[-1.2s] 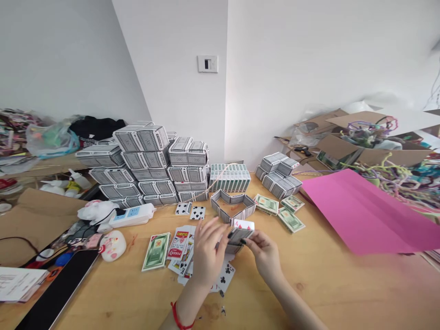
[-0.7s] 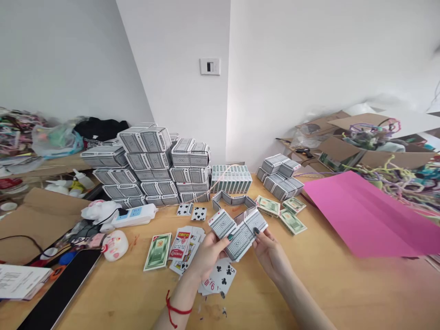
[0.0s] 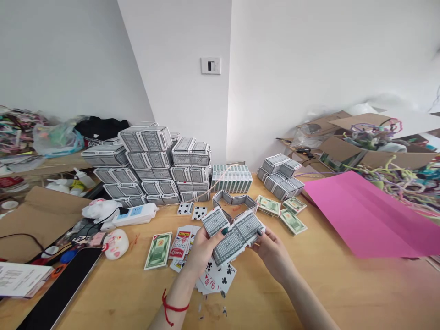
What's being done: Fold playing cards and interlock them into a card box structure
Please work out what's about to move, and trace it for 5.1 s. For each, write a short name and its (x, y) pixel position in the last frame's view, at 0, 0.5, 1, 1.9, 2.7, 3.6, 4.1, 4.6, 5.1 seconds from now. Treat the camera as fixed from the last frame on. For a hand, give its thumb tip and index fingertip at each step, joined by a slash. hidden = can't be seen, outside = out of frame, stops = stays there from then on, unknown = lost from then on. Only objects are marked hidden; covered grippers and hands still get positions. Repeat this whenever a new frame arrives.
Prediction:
flat L-shaped panel of interlocked playing cards: (234, 235) (230, 235) (229, 236) (227, 241) (224, 244) (227, 249) (220, 232) (246, 248) (237, 242)
left hand: (226, 232)/(225, 225) (224, 231)/(222, 220) (206, 220)/(215, 219) (211, 225)/(226, 221) (214, 228)/(223, 224) (221, 233)/(229, 233) (223, 241)/(225, 232) (228, 244)/(232, 222) (231, 238)/(227, 227)
right hand: (259, 233)/(253, 231) (255, 235)/(249, 242) (252, 239)/(249, 233) (248, 244)/(240, 237) (243, 249)/(236, 242) (241, 253)/(235, 249) (259, 226)/(249, 226) (257, 232)/(255, 231) (254, 234)/(250, 228)

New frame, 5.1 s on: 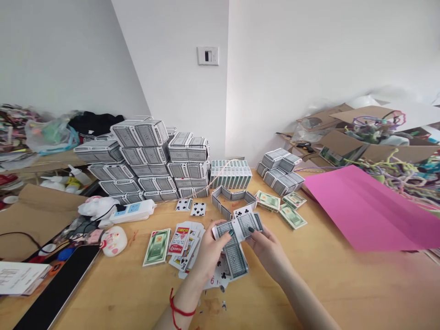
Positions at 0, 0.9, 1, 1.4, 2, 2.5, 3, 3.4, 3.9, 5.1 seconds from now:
flat L-shaped panel of interlocked playing cards: (236, 238) (231, 245) (232, 245) (233, 247) (231, 246) (234, 245) (233, 242) (233, 244) (234, 242) (232, 240)
left hand: (230, 234)/(226, 223) (227, 237)/(225, 227) (227, 237)/(226, 227) (227, 239)/(225, 230) (225, 238)/(222, 231) (228, 238)/(226, 226) (221, 230)/(224, 229) stops
right hand: (254, 230)/(249, 224) (252, 228)/(246, 232) (252, 228)/(245, 233) (253, 228)/(246, 234) (249, 231)/(241, 235) (252, 228)/(244, 236) (252, 229)/(246, 238) (250, 229)/(245, 238) (253, 229)/(246, 231) (251, 230)/(245, 229)

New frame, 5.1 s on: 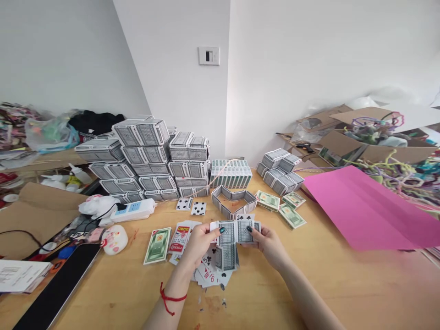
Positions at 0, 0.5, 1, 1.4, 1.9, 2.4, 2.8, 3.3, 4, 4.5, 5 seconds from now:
flat L-shaped panel of interlocked playing cards: (232, 238) (233, 241) (234, 239) (234, 245) (233, 247) (237, 247) (236, 247) (241, 228) (235, 227) (237, 229) (237, 223)
left hand: (223, 229)/(225, 229) (222, 231)/(223, 229) (226, 230)/(227, 223) (225, 232)/(228, 227) (230, 233)/(230, 224) (231, 238)/(232, 230) (230, 234)/(230, 229) (224, 241)/(239, 241) (230, 233)/(229, 228) (228, 230)/(227, 221) (228, 228)/(227, 216)
right hand: (251, 229)/(245, 228) (250, 233)/(246, 235) (254, 228)/(249, 220) (251, 231)/(252, 229) (245, 234)/(247, 228) (248, 233)/(249, 216) (247, 232)/(246, 221) (260, 231)/(250, 217) (251, 236)/(247, 230) (252, 239)/(247, 233) (245, 234)/(240, 229)

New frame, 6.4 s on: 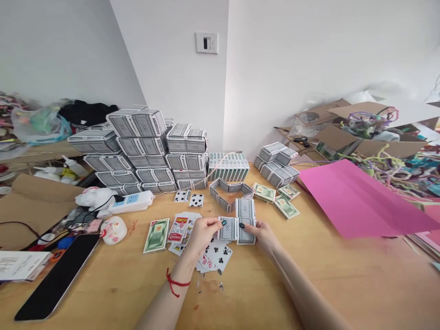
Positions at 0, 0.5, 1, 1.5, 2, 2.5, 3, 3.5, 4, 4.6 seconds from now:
flat L-shaped panel of interlocked playing cards: (239, 225) (246, 218) (246, 217) (246, 220) (247, 218) (241, 230) (232, 235) (240, 215) (234, 216) (232, 212)
left hand: (225, 223)/(229, 225) (229, 220)/(233, 225) (230, 228)/(229, 226) (227, 225)/(226, 223) (227, 222)/(225, 222) (224, 228)/(234, 216) (224, 218)/(224, 213) (210, 207)/(223, 212) (218, 215)/(217, 208) (218, 215)/(216, 212)
right hand: (243, 227)/(238, 223) (251, 217)/(247, 215) (252, 216)/(248, 213) (248, 222)/(244, 221) (250, 221)/(246, 216) (246, 230)/(240, 225) (242, 229)/(236, 226) (253, 219)/(251, 213) (251, 220)/(247, 211) (252, 217)/(251, 215)

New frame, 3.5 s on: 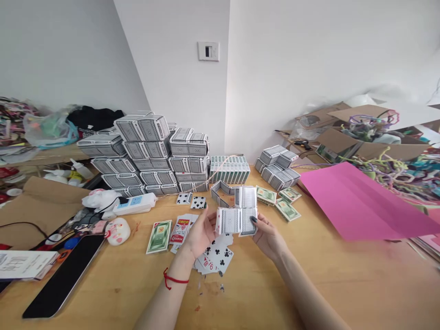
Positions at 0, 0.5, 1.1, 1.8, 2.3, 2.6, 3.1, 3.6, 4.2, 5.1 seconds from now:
flat L-shaped panel of interlocked playing cards: (239, 215) (234, 217) (232, 213) (258, 224) (257, 225) (257, 225) (257, 225) (257, 225) (257, 225) (263, 228)
heart-shaped ring of folded playing cards: (232, 195) (232, 195) (232, 195) (232, 195) (232, 195) (232, 195) (228, 197) (228, 206) (230, 204) (233, 206)
left hand: (211, 209)/(223, 213) (219, 216)/(218, 210) (219, 216)/(217, 213) (214, 225)/(217, 222) (216, 224)/(219, 220) (211, 196)/(207, 189) (216, 198)/(215, 189) (215, 201)/(218, 189) (215, 198)/(225, 190) (216, 188)/(223, 187)
right hand: (253, 220)/(251, 215) (251, 221)/(247, 213) (252, 218)/(251, 217) (276, 218)/(276, 214) (275, 215)/(277, 212) (262, 194)/(259, 191) (240, 182)/(236, 186) (243, 185)/(237, 189) (243, 189)/(239, 191) (264, 214)/(277, 204)

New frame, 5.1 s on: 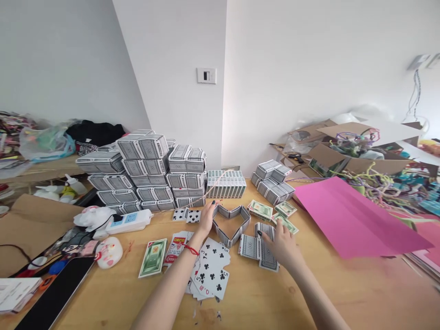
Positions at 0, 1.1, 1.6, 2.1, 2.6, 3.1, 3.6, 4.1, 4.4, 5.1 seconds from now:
flat L-shaped panel of interlocked playing cards: (261, 247) (284, 264) (280, 253) (276, 243) (273, 234) (274, 284) (283, 247) (274, 240) (275, 245) (272, 248)
heart-shaped ring of folded playing cards: (230, 225) (233, 226) (239, 230) (240, 228) (230, 228) (231, 229) (233, 221) (231, 221) (231, 225) (229, 225)
left hand: (214, 204)/(220, 202) (214, 216)/(218, 208) (219, 230)/(222, 224) (238, 210)/(246, 200) (218, 211)/(220, 202) (223, 207)/(227, 202) (215, 221)/(214, 213) (226, 234)/(214, 214) (225, 240)/(212, 215) (221, 237)/(224, 235)
right hand: (262, 230)/(275, 219) (272, 238)/(257, 228) unknown

